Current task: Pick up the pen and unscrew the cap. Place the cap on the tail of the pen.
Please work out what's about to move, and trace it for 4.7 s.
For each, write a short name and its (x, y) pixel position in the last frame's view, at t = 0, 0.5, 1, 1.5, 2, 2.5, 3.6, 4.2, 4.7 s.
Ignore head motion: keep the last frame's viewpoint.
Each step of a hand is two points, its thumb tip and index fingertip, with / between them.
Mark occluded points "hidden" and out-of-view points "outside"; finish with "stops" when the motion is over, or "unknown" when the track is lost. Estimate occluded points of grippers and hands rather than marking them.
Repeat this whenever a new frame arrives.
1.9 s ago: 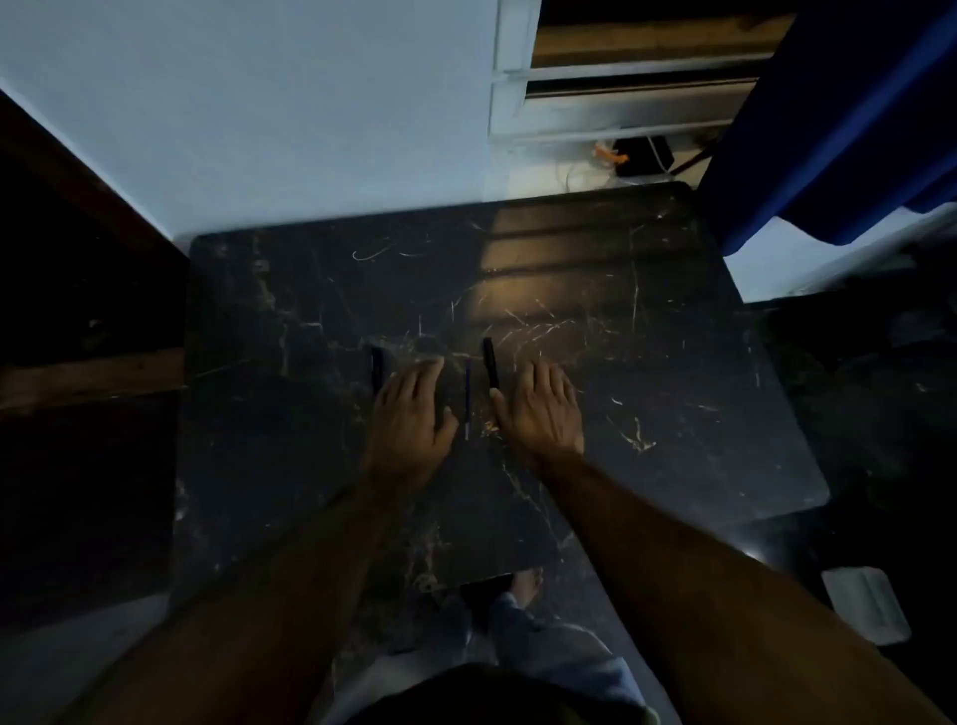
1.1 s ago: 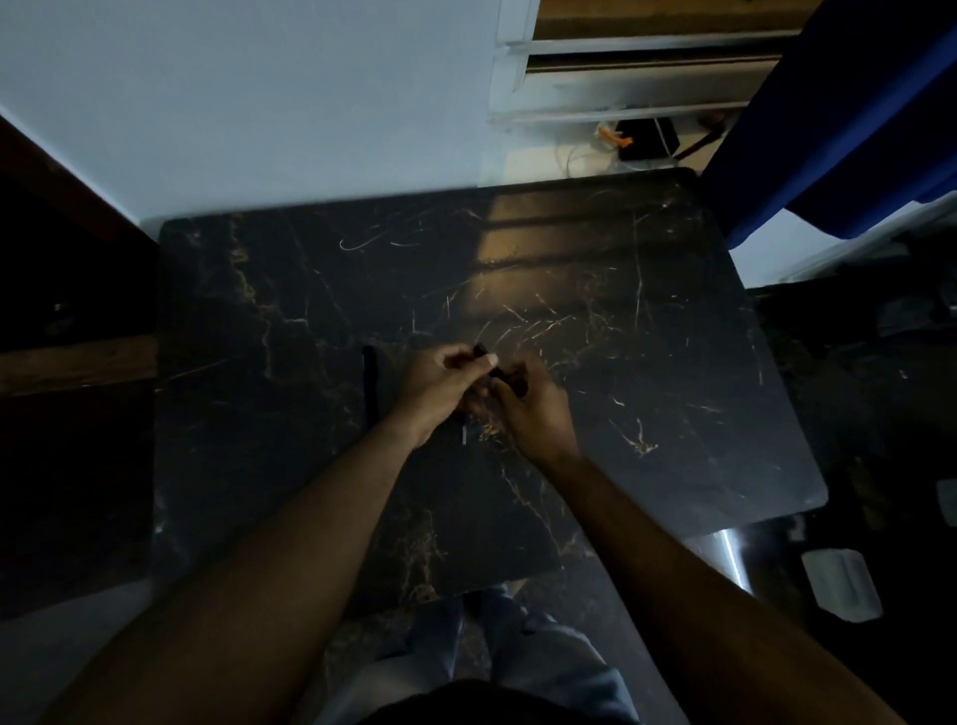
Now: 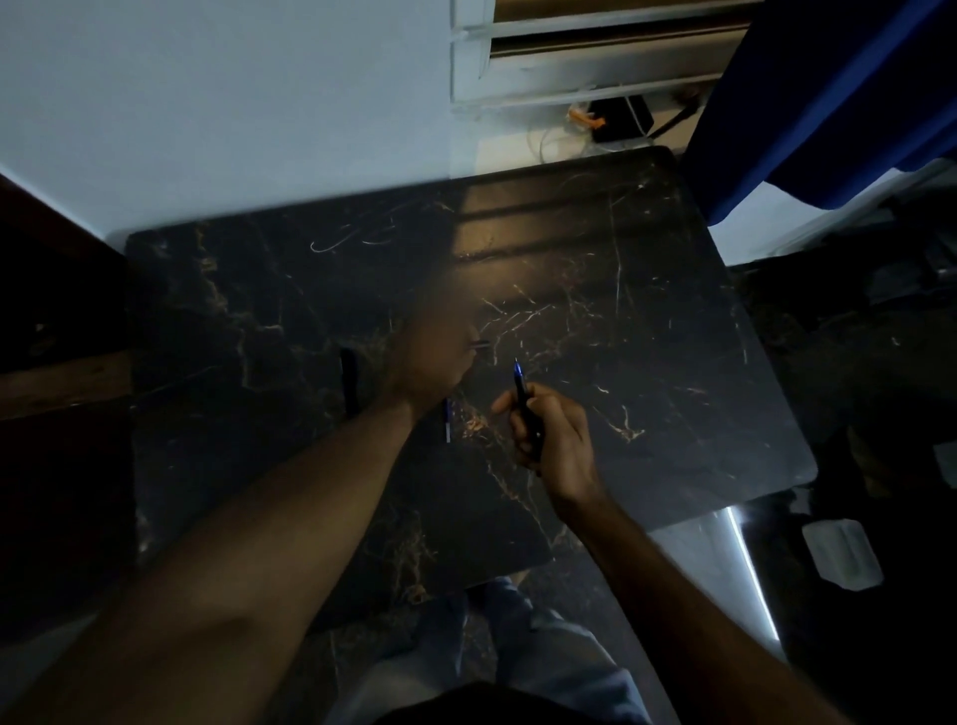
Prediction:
black pen barrel: (529, 414) (521, 406) (517, 383) (525, 411) (514, 412) (536, 417) (548, 417) (540, 412) (536, 396)
blue ink refill: hidden hidden hidden hidden hidden hidden (508, 365) (526, 359) (529, 344)
blue-tipped pen grip section: (519, 377) (509, 362) (499, 349) (509, 376) (498, 380) (501, 378) (431, 329) (388, 313) (438, 340)
left hand: (474, 350)/(474, 341) (494, 371)/(523, 374) (504, 355)/(519, 359) (507, 390)/(529, 385) (500, 389)/(504, 395) (510, 381)/(504, 395) (434, 321)/(449, 335) (385, 298)/(408, 313) (477, 335)/(479, 342)
right hand: (535, 394)/(499, 413) (523, 388)/(492, 415) (524, 373)/(518, 415) (525, 412)/(505, 424) (514, 417)/(501, 432) (521, 413)/(506, 417) (525, 406)/(516, 413) (524, 401)/(514, 416) (515, 390)/(511, 386)

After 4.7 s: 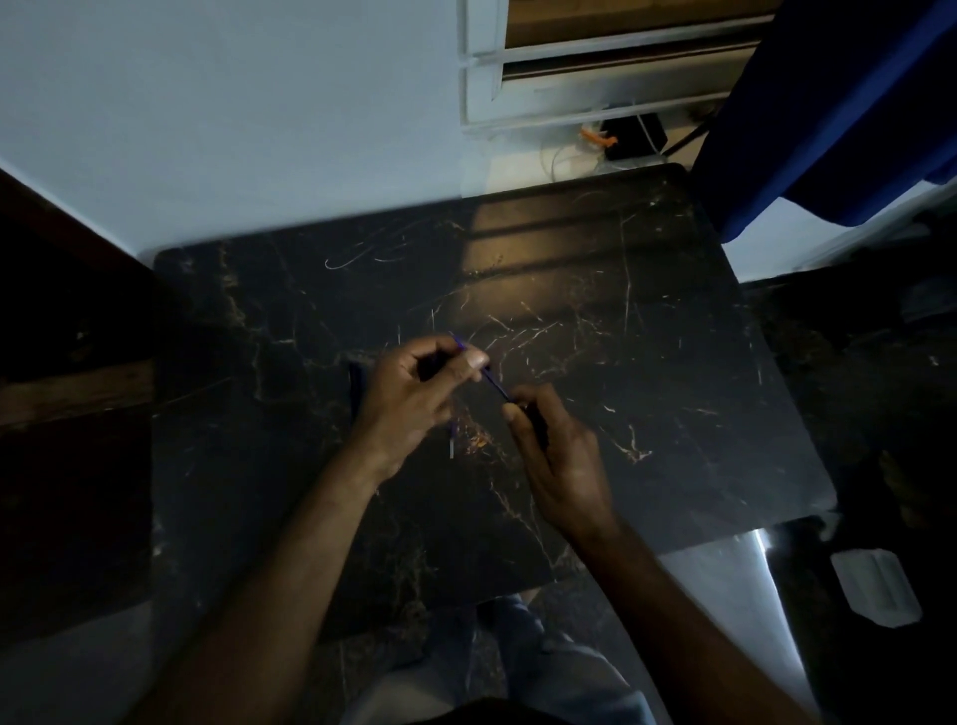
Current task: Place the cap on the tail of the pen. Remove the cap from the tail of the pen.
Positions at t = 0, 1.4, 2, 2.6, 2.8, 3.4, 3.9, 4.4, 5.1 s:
black pen barrel: (532, 417) (569, 446) (546, 446) (522, 415) (511, 399) (502, 391) (496, 404) stops
blue ink refill: (452, 439) (452, 439) (451, 403) (429, 285) (405, 252) (412, 290) (432, 336) (425, 324) (434, 321)
blue ink refill: (492, 378) (466, 361) (454, 346) stops
blue-tipped pen grip section: (435, 360) (428, 346) (416, 360) (398, 379) (404, 372) (423, 384) (414, 345) (421, 340) (428, 333)
left hand: (474, 356)/(475, 362) (442, 359)/(447, 353) (471, 415)/(442, 430) (440, 355)/(441, 365) (452, 344)/(449, 355) (470, 374)/(462, 371) (414, 349)/(420, 326) (425, 331)/(417, 312) (438, 333)/(439, 317)
right hand: (512, 411)/(508, 406) (547, 432)/(545, 424) (549, 443)/(518, 449) (506, 407)/(488, 390) (489, 388)/(471, 366) (480, 382)/(462, 364) (479, 403)/(467, 382) (473, 392)/(466, 370) (476, 389)/(474, 359)

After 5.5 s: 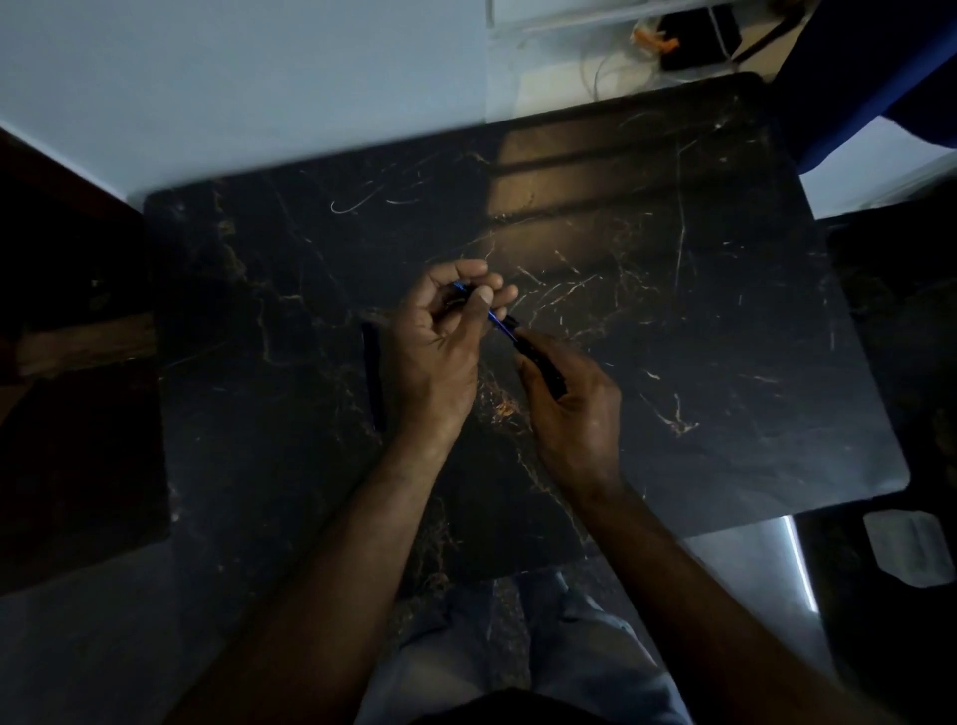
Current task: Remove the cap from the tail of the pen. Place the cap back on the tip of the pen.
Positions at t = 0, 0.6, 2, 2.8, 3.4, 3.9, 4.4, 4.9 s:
black pen barrel: (544, 368) (541, 376) (528, 383) (523, 382) (523, 388) (511, 371) (555, 389) (567, 379)
blue-tipped pen grip section: (471, 294) (487, 325) (488, 337) (491, 328) (501, 334) (496, 330) (540, 340) (550, 345)
left hand: (482, 294)/(479, 275) (499, 326)/(502, 316) (492, 345)/(495, 327) (493, 339)/(499, 324) (497, 344)/(507, 326) (497, 342)/(510, 328) (489, 313)/(502, 290) (500, 320)/(504, 307)
right hand: (525, 357)/(526, 327) (513, 369)/(523, 357) (536, 369)/(522, 395) (530, 372)/(512, 403) (526, 367)/(500, 393) (512, 368)/(495, 381) (557, 379)/(533, 389) (570, 381)/(554, 381)

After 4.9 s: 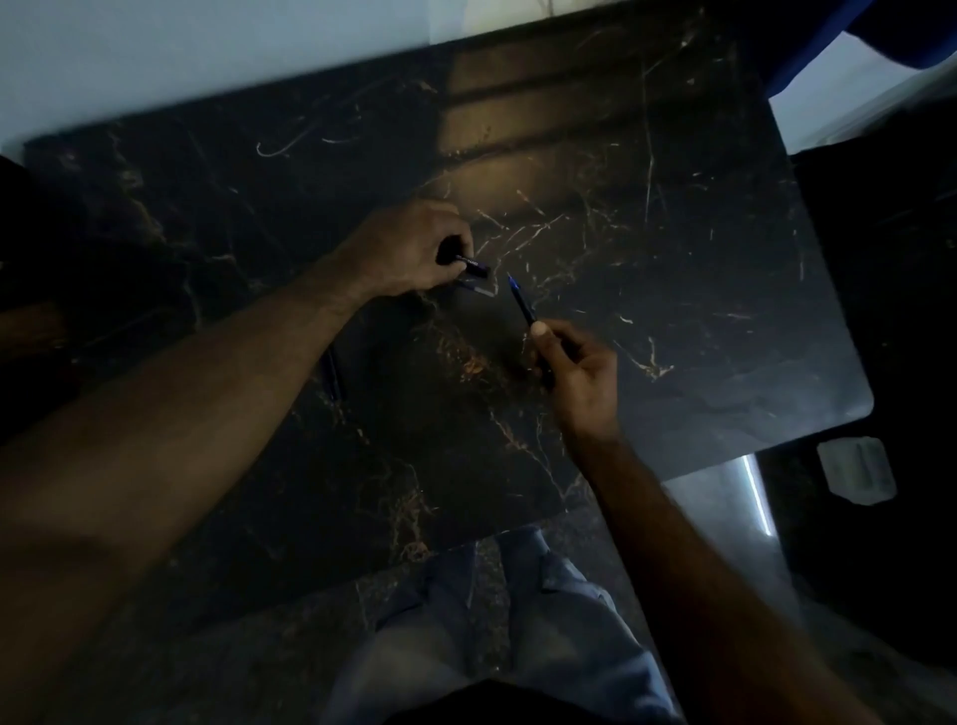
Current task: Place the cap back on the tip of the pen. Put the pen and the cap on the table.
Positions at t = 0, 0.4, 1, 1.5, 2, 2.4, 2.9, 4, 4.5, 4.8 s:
black pen barrel: (538, 329) (560, 305) (552, 305) (514, 277) (508, 271) (450, 291) (435, 299) (446, 300) stops
black pen barrel: (332, 374) (332, 374) (332, 374) (332, 374) (332, 374) (332, 374) (281, 324) (274, 349) (254, 385) (217, 424)
black pen cap: (471, 266) (497, 251) (493, 250) (482, 244) (484, 244) (418, 272) (406, 288) (420, 265) stops
black pen cap: (315, 296) (315, 296) (315, 296) (315, 296) (315, 296) (315, 296) (314, 298) (361, 275) (382, 289) (358, 307)
blue-tipped pen grip section: (517, 293) (529, 275) (521, 276) hidden hidden hidden hidden hidden hidden hidden
left hand: (461, 269)/(465, 255) (476, 244)/(476, 241) (474, 240)/(479, 239) (468, 232)/(469, 221) (381, 271)/(375, 258) (344, 312)/(337, 301) (328, 317)/(305, 323) (375, 306)/(373, 301) (399, 304)/(418, 302) (381, 320)/(400, 325)
right hand: (541, 330)/(524, 332) (556, 305)/(552, 297) (542, 302)/(540, 292) (506, 277)/(507, 275) (503, 273)/(507, 269) (449, 296)/(461, 286) (440, 305)/(451, 292) (391, 336)/(385, 342) (429, 322)/(408, 355) (408, 328)/(400, 382)

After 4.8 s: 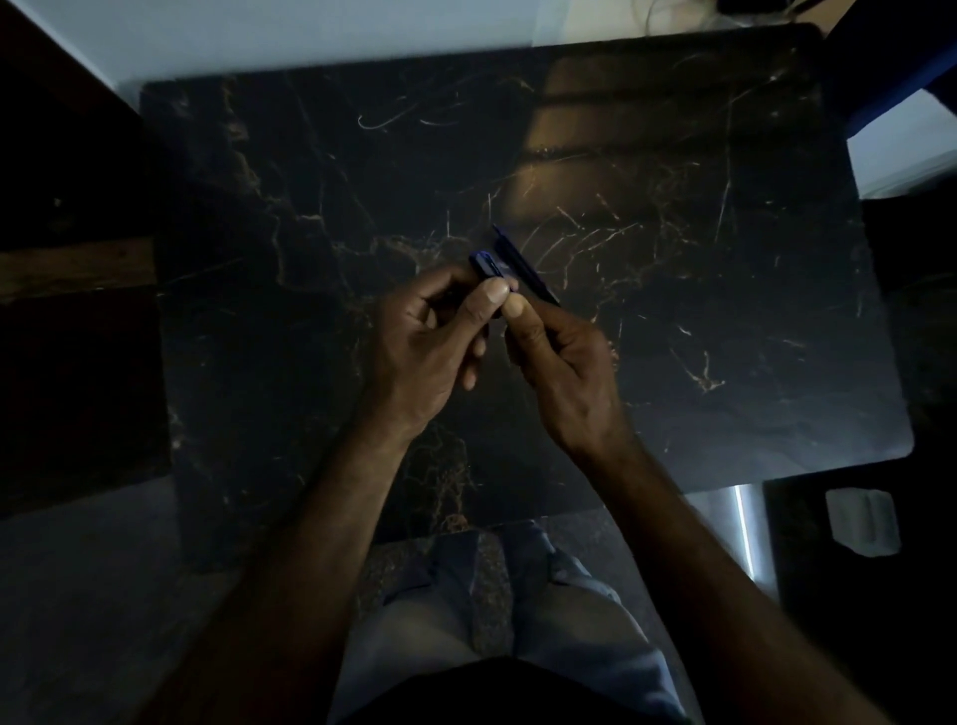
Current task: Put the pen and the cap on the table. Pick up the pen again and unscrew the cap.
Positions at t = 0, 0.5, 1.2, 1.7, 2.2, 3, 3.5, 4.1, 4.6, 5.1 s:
black pen barrel: (516, 306) (518, 387) (567, 436) (587, 430) (613, 437) (585, 355) (586, 343) (609, 384) (618, 392) (621, 383)
black pen cap: (487, 268) (440, 317) (458, 329) stops
blue ink refill: hidden hidden hidden hidden hidden hidden (540, 314) (548, 325) (546, 322) (434, 343)
blue-tipped pen grip section: hidden (503, 335) (533, 360) (533, 342) (549, 329) (536, 288) (512, 267) (457, 241) (457, 269) (373, 394)
left hand: (492, 287)/(508, 294) (456, 320)/(444, 346) (516, 359)/(545, 356) (556, 341)/(526, 371) (556, 336)/(543, 345) (539, 301)/(544, 304) (536, 271)/(520, 294) (436, 219)/(468, 226) (510, 272)/(510, 279) (406, 386)/(402, 377)
right hand: (517, 297)/(498, 348) (520, 365)/(491, 388) (548, 394)/(520, 425) (542, 388)/(515, 385) (548, 381)/(547, 415) (540, 346)/(526, 357) (533, 331)/(525, 348) (542, 357)/(549, 396) (549, 366)/(555, 400) (563, 364)/(560, 399)

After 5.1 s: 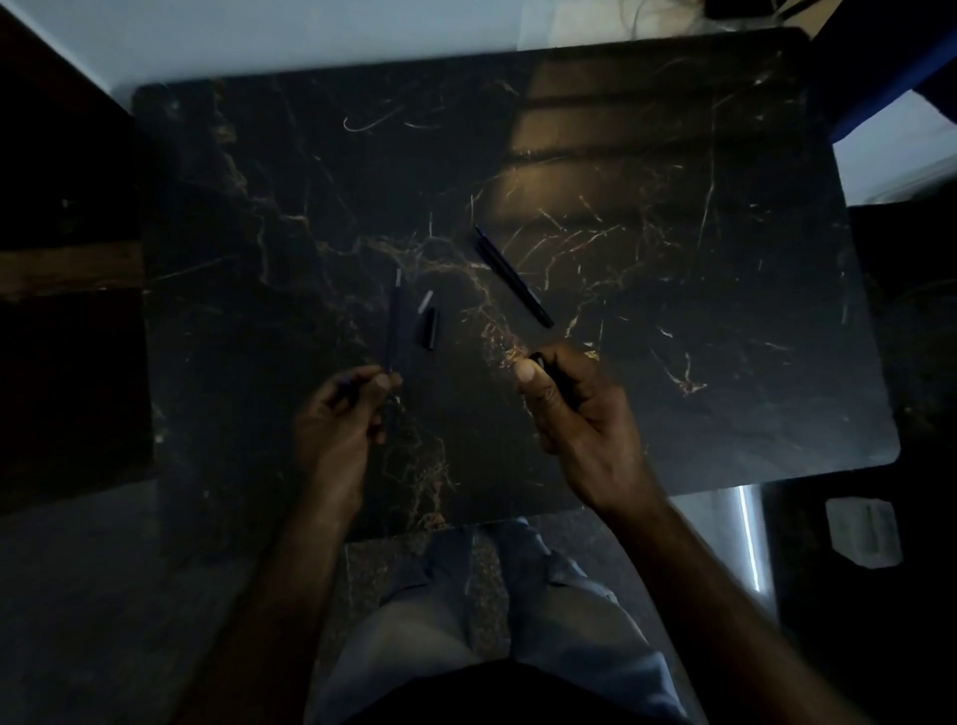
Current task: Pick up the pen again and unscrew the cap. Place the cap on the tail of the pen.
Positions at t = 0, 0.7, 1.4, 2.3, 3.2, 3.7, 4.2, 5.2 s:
black pen barrel: (553, 375) (543, 379) (539, 387) (577, 341) (581, 342) (569, 335) (582, 329) (600, 324)
blue ink refill: (393, 318) (393, 318) (395, 312) (438, 273) (496, 276) (537, 270) (547, 273) (574, 261)
blue ink refill: (407, 341) (414, 341) (423, 355) (423, 355) (423, 355) hidden hidden hidden
blue-tipped pen grip section: (350, 392) (383, 395) hidden (325, 267) (448, 274) (462, 227) (469, 203) (489, 197)
left hand: (383, 383)/(379, 375) (405, 371)/(400, 376) (401, 327)/(390, 336) (390, 259)/(395, 254) (533, 298)/(530, 289) (461, 227)/(476, 166) (475, 201)/(475, 154) (502, 202)/(509, 160)
right hand: (526, 362)/(527, 397) (513, 365)/(514, 400) (504, 375)/(511, 408) (559, 335)/(524, 326) (554, 329)/(528, 307) (558, 334)/(553, 322) (568, 325)/(569, 311) (583, 318)/(589, 309)

